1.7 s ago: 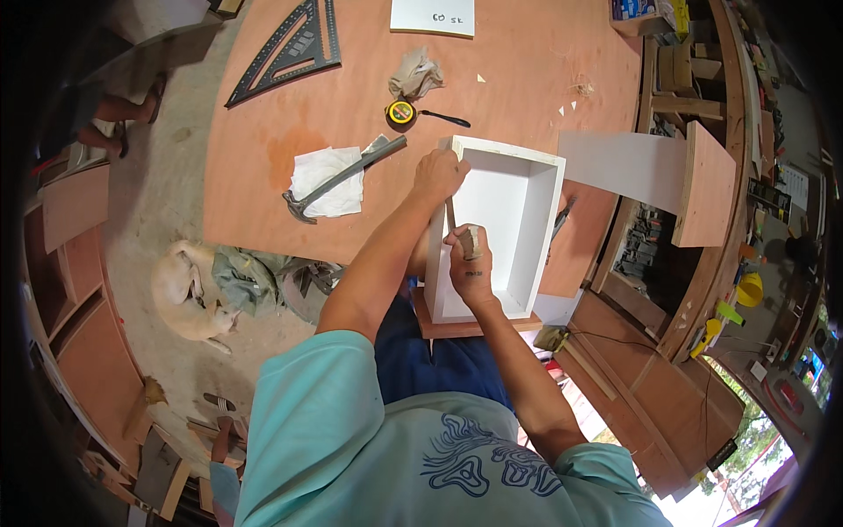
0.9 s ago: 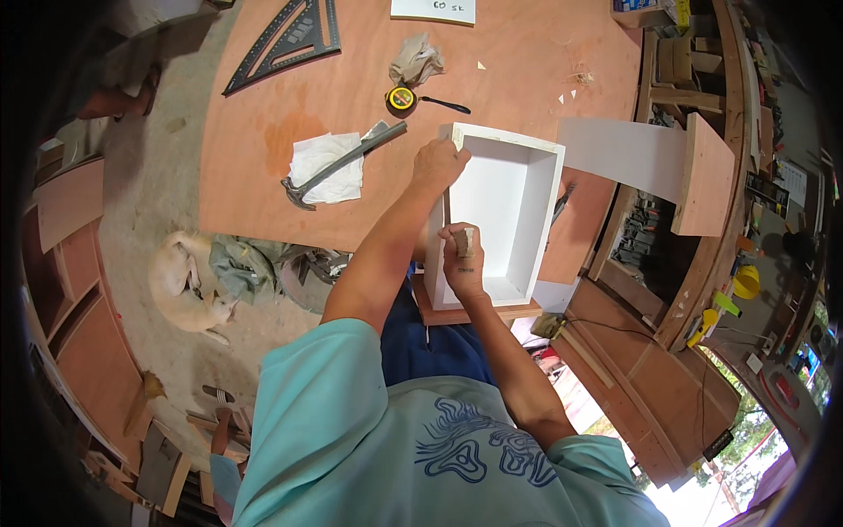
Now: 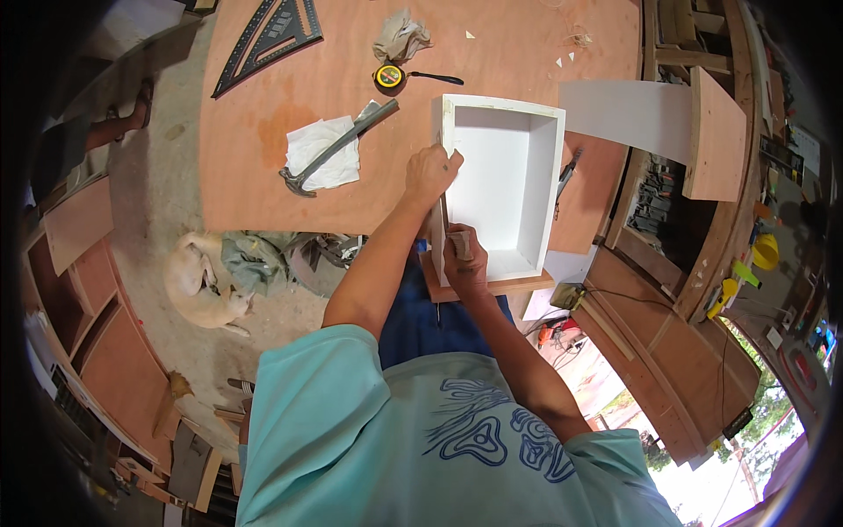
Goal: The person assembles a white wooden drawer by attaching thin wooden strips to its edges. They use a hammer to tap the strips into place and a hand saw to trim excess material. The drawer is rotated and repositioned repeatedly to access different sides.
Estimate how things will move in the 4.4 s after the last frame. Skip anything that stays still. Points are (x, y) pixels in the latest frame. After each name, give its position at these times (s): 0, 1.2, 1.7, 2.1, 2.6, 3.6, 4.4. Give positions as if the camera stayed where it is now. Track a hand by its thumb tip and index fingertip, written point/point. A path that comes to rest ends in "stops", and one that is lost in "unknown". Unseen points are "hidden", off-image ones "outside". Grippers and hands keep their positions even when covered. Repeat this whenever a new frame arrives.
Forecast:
metal try square: (449, 224) (448, 271) (449, 285) (452, 275) (451, 285) (453, 300) (457, 305)
thin curled white edging sliver: hidden hidden hidden hidden (430, 276) (444, 241) (452, 248)
left hand: (457, 157)/(441, 165) (457, 194)/(441, 203) (460, 228)/(441, 233) (455, 221)/(442, 224) (458, 232)/(441, 242) (457, 249)/(441, 252) (455, 251)/(444, 256)
right hand: (445, 243)/(451, 232) (448, 283)/(451, 273) (450, 307)/(452, 300) (452, 303)/(456, 297) (450, 312)/(456, 302) (455, 325)/(458, 320) (458, 335)/(464, 327)

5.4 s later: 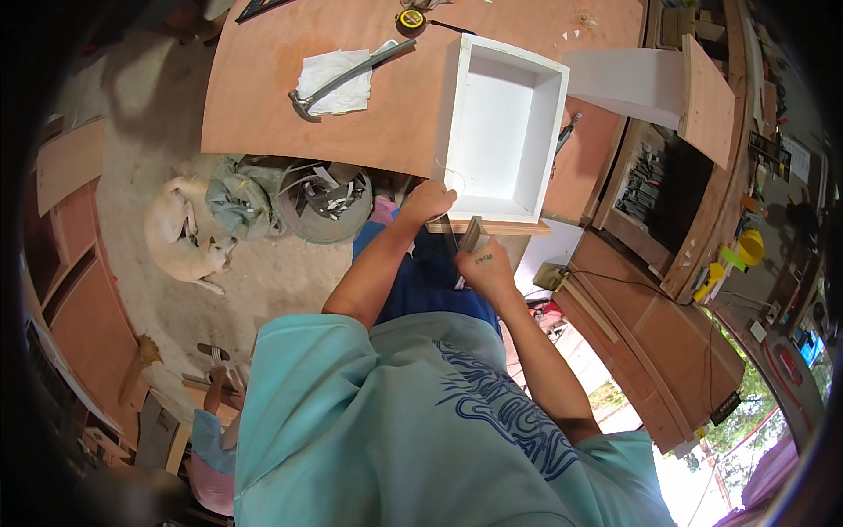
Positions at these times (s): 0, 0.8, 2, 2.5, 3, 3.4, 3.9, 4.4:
metal try square: (456, 240) (594, 178) (568, 175) stops
black utility knife: (565, 136) (565, 136) (575, 187) (450, 231) (451, 232) (451, 235) (454, 242) (455, 242)
thin curled white edging sliver: (454, 179) (435, 213) (409, 177) hidden hidden hidden hidden hidden
left hand: (456, 194)/(438, 202) (409, 219)/(417, 215) (411, 210)/(410, 208) (441, 197)/(456, 188) (447, 202)/(446, 205) (441, 204)/(437, 209) (445, 205)/(443, 206) (446, 207)/(444, 209)
right hand: (461, 255)/(466, 249) (582, 202)/(587, 189) (564, 205)/(576, 185) (460, 250)/(456, 224) (460, 247)/(457, 225) (461, 252)/(458, 228) (461, 246)/(457, 236) (460, 248)/(456, 241)

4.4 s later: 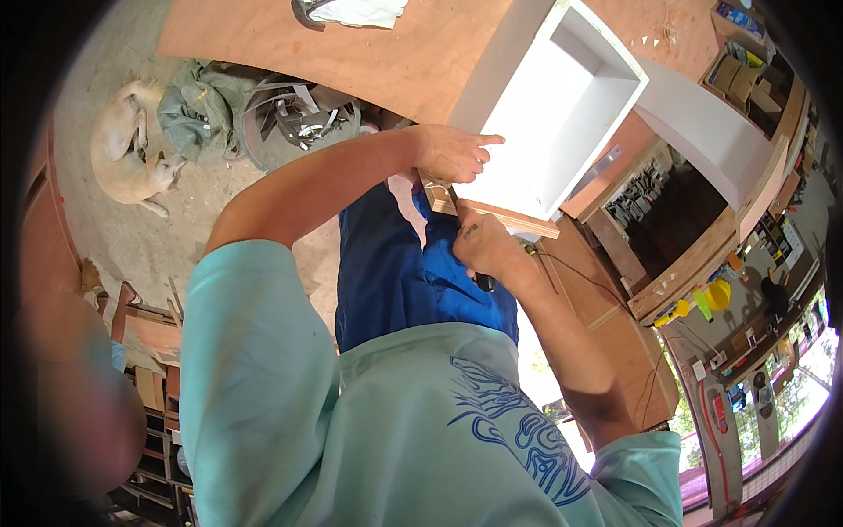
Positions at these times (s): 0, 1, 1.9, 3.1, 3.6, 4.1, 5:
black utility knife: (468, 231) (470, 224) (472, 225) (468, 226) (470, 224) (519, 212) (494, 212)
left hand: (454, 172)/(451, 174) (455, 170)/(451, 174) (414, 181)/(420, 169) (447, 212)/(449, 186) (447, 212)/(445, 178) (451, 211)/(447, 185) (446, 185)/(433, 177)
right hand: (468, 236)/(461, 222) (472, 233)/(467, 226) (476, 258)/(476, 215) (473, 233)/(463, 223) (475, 231)/(466, 222) (524, 224)/(513, 185) (496, 232)/(499, 194)

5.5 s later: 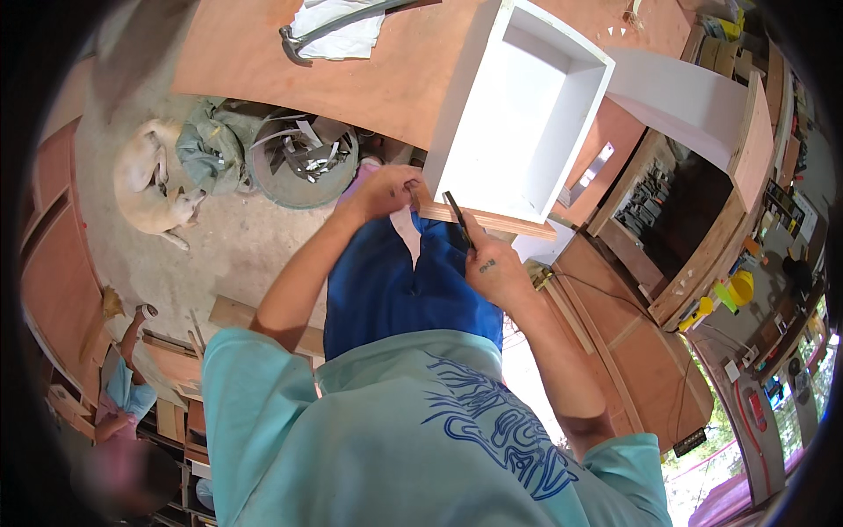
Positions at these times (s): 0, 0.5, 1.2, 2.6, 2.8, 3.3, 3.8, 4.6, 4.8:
white wooden drawer: (518, 116) (511, 115) (514, 112) (502, 114) (499, 114) (486, 103) stops
metal try square: (587, 175) (587, 175) (587, 175) (587, 175) (587, 175) (587, 175) (587, 175) (572, 168) (571, 166)
black utility knife: (462, 227) (446, 226) (447, 204) (480, 326) (468, 335) (520, 327) (581, 160) (574, 156) (574, 156)
thin curled white edging sliver: hidden hidden hidden (453, 159) (453, 159) (469, 157) (335, 154) hidden hidden
left hand: (405, 194)/(418, 181) (426, 223)/(436, 192) (430, 222)/(433, 179) (441, 148)/(424, 150) (449, 109)/(434, 116) (448, 162)/(448, 157) (364, 166)/(353, 182) (430, 153)/(410, 146) (431, 148)/(411, 139)
right hand: (473, 253)/(468, 212) (464, 241)/(453, 213) (474, 230)/(458, 197) (467, 334)/(480, 311) (455, 340)/(465, 322) (501, 332)/(516, 314) (557, 169)/(573, 156) (561, 183)/(578, 186) (557, 179)/(573, 183)

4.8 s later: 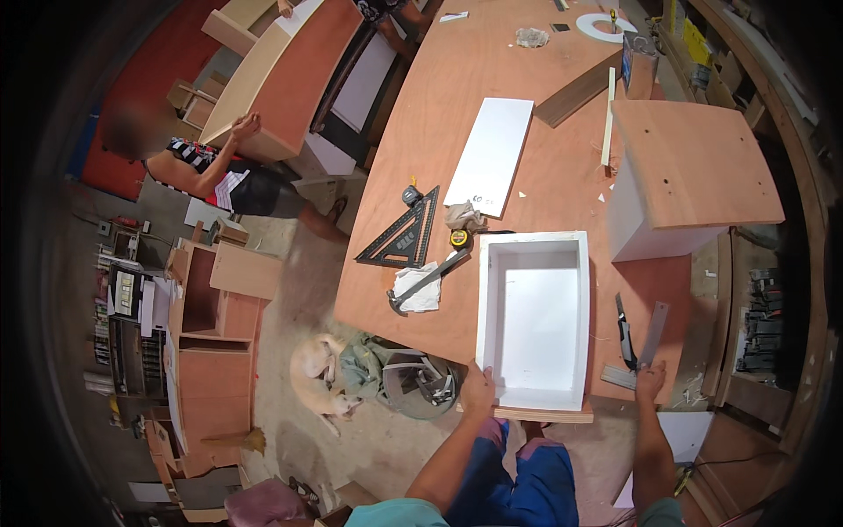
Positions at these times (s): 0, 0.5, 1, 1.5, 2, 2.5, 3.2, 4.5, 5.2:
white wooden drawer: (533, 323) (529, 321) (532, 335) (548, 341) (546, 340) (539, 336) (534, 333) stops
grey tape measure: (411, 195) (411, 195) (411, 195) (402, 197) (384, 281) (375, 303) stops
white panel with handwritten numbers: (490, 155) (490, 155) (490, 155) (490, 155) (490, 155) (490, 155) (510, 152) (511, 182) (511, 182)
left hand: (488, 367)/(476, 364) (487, 374)/(475, 369) (435, 307)/(426, 302) (416, 212)/(416, 203) (395, 281)/(385, 270) (411, 268)/(401, 259) (489, 205)/(487, 199) (479, 413)/(479, 411) (496, 318)/(489, 320)
right hand: (645, 365)/(664, 360) (628, 379)/(652, 367) (607, 369)/(628, 352) (582, 388)/(607, 361) (578, 382)/(601, 356) (575, 377)/(600, 354) (570, 380)/(597, 357) (635, 377)/(651, 385) (649, 366)/(645, 366)

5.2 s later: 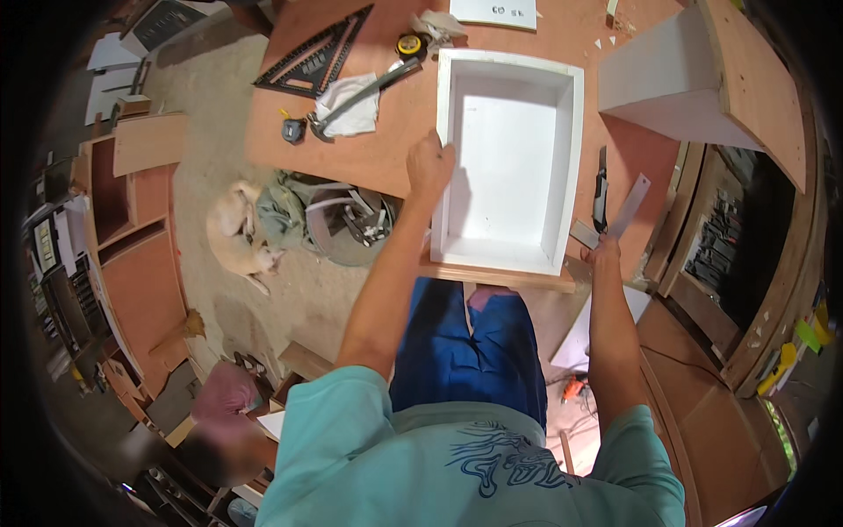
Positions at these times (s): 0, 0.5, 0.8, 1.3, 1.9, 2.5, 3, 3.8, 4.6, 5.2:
white wooden drawer: (507, 165) (507, 153) (499, 157) (502, 147) (509, 156) stops
metal try square: (623, 213) (678, 260) (631, 279) (472, 207) (480, 153) (487, 108) (480, 108) (480, 85) (477, 65) (475, 82)
left hand: (456, 143)/(445, 144) (460, 210)/(451, 194) (454, 237)/(450, 237) (478, 236)/(453, 214) (482, 222)/(469, 205) (490, 164)/(476, 152) (489, 166)/(476, 159) (493, 149)/(478, 143) (493, 123)/(479, 121) (493, 122)/(470, 107)
right hand: (610, 233)/(604, 231) (672, 283)/(673, 280) (652, 315)/(658, 299) (460, 180)/(470, 193) (462, 137)/(469, 139) (466, 91)/(477, 90) (465, 90)/(474, 91) (466, 68)/(471, 70) (466, 46)/(464, 51) (460, 74)/(471, 74)

